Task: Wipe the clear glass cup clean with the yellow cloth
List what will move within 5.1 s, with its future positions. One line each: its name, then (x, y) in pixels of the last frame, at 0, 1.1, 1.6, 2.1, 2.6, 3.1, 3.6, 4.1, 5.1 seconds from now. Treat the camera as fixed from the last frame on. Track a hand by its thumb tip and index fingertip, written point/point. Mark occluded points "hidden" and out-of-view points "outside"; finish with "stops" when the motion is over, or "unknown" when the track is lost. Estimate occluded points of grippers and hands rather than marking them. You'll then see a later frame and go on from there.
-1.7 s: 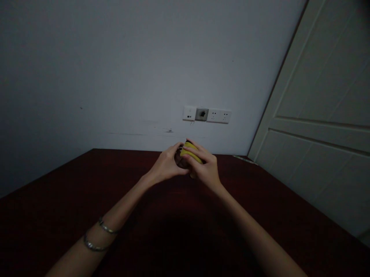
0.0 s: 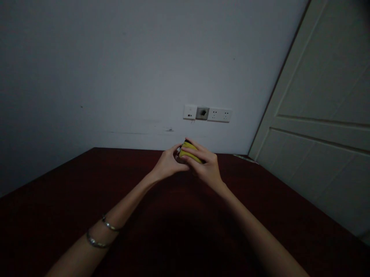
clear glass cup: (180, 155) (186, 154) (186, 152) (189, 145) (188, 146) (185, 148) (185, 149) (181, 149) (182, 153)
yellow cloth: (190, 152) (199, 152) (199, 150) (200, 143) (201, 145) (198, 144) (198, 145) (192, 145) (190, 146)
left hand: (192, 167)/(189, 149) (198, 167)/(192, 148) (198, 159)/(195, 153) (194, 157)/(195, 147) (197, 163)/(189, 143) (196, 167)/(189, 141) (195, 167)/(189, 138) (189, 163)/(185, 138) (189, 164)/(184, 141)
right hand: (184, 157)/(182, 148) (194, 151)/(191, 143) (187, 173)/(191, 137) (187, 156)/(194, 128) (192, 151)/(195, 129) (195, 147)/(192, 138) (193, 149)/(191, 140) (186, 150)/(181, 142) (183, 151)/(179, 143)

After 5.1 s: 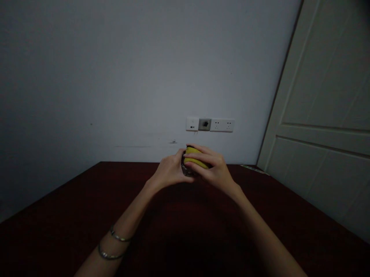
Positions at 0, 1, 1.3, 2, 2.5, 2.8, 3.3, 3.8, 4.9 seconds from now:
clear glass cup: (187, 165) (190, 160) (189, 160) (190, 161) (189, 162) (182, 159) (180, 158) (189, 160) (189, 158)
yellow cloth: (196, 158) (203, 157) (203, 159) (204, 159) (201, 158) (193, 160) (190, 159) (202, 157) (204, 158)
left hand: (196, 178)/(189, 153) (202, 178)/(196, 156) (201, 176)/(195, 156) (202, 178)/(194, 154) (200, 176)/(193, 155) (194, 173)/(189, 157) (192, 168)/(187, 156) (202, 175)/(197, 158) (199, 169)/(198, 161)
right hand: (189, 164)/(185, 155) (195, 161)/(193, 150) (196, 156)/(194, 146) (197, 153)/(196, 145) (192, 157)/(190, 148) (189, 169)/(182, 161) (189, 168)/(181, 160) (197, 163)/(194, 153) (192, 180)/(195, 142)

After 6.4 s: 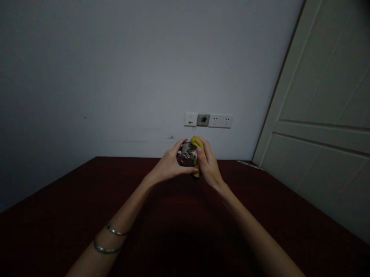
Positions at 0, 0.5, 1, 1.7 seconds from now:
right hand: (196, 151)/(193, 139) (200, 146)/(193, 141) (191, 151)/(188, 145) (193, 148)/(190, 143)

